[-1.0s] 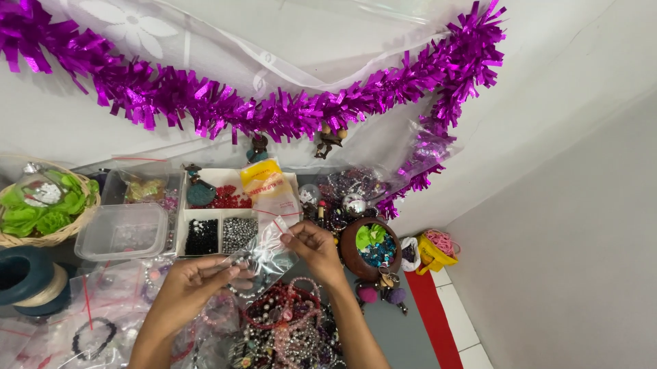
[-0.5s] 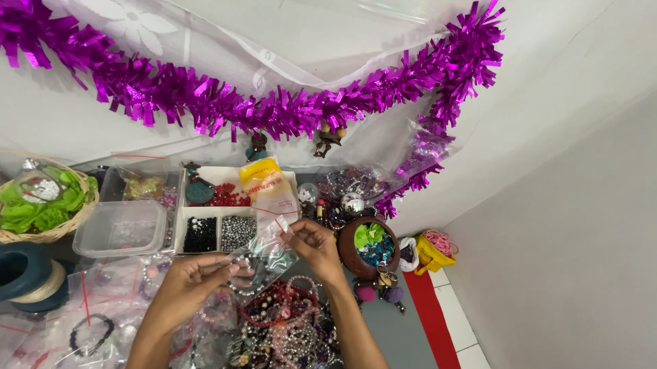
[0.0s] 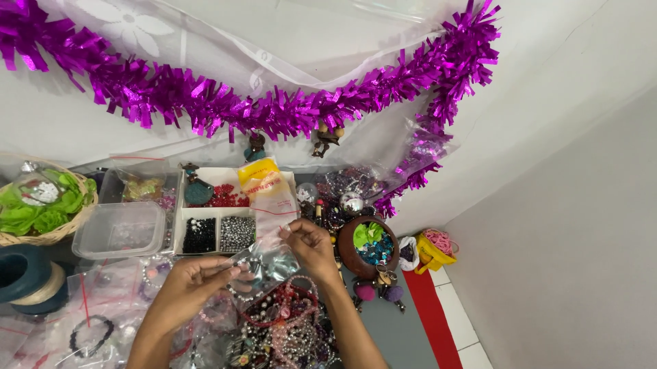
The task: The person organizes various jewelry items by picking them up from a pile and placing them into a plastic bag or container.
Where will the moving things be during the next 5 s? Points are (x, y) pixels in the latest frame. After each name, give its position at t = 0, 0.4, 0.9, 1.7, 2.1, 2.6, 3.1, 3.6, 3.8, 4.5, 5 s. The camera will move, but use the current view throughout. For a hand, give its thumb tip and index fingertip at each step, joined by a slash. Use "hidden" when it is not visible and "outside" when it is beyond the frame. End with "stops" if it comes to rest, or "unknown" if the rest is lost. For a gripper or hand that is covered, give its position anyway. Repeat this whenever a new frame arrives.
clear zip bag with beaded bracelet: (260, 264) (261, 266) (265, 264) (262, 265) (268, 270) (265, 274) (267, 261) (263, 275) (264, 276) (159, 318) (123, 306)
left hand: (234, 276)/(244, 263) (237, 275)/(248, 266) (238, 272)/(247, 264) (261, 275)/(257, 242) (264, 270)/(264, 265) (236, 264)/(245, 253) (268, 275)/(261, 249) (264, 273)/(263, 259) (260, 274)/(258, 262) (125, 322)/(131, 310) (62, 301)/(61, 314)
right hand: (282, 235)/(284, 238) (284, 233)/(283, 235) (289, 234)/(287, 230) (278, 260)/(279, 259) (274, 265)/(275, 265) (287, 252)/(288, 254) (282, 253)/(285, 252) (270, 262)/(270, 252) (273, 263)/(277, 259) (305, 235)/(303, 231) (286, 249)/(285, 238)

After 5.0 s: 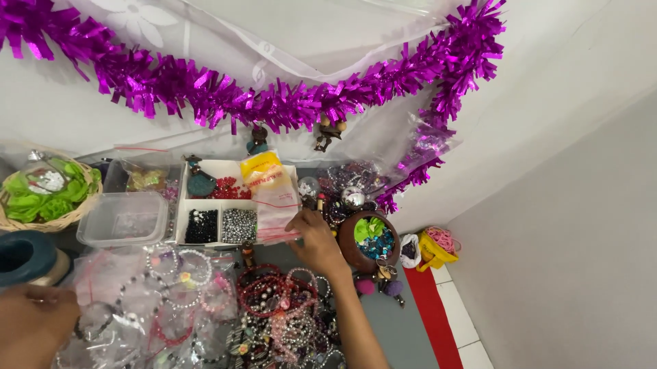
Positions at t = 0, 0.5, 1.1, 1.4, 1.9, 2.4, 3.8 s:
clear zip bag with beaded bracelet: (128, 294) (141, 275) stops
small empty clear zip bag: (276, 222) (277, 223) (282, 235) (276, 253) (275, 248) (282, 252) (241, 236)
left hand: (69, 288)/(68, 301) (70, 258)/(21, 275) (274, 270)/(265, 253) (274, 267)/(274, 263) (259, 265)/(258, 263) (294, 284)/(277, 224) (253, 256)/(233, 217)
right hand: (290, 242)/(289, 231) (292, 226)/(293, 232) (291, 248)/(288, 247) (274, 269)/(276, 269) (293, 253)/(281, 250) (283, 261)/(287, 237) (286, 348)/(290, 347)

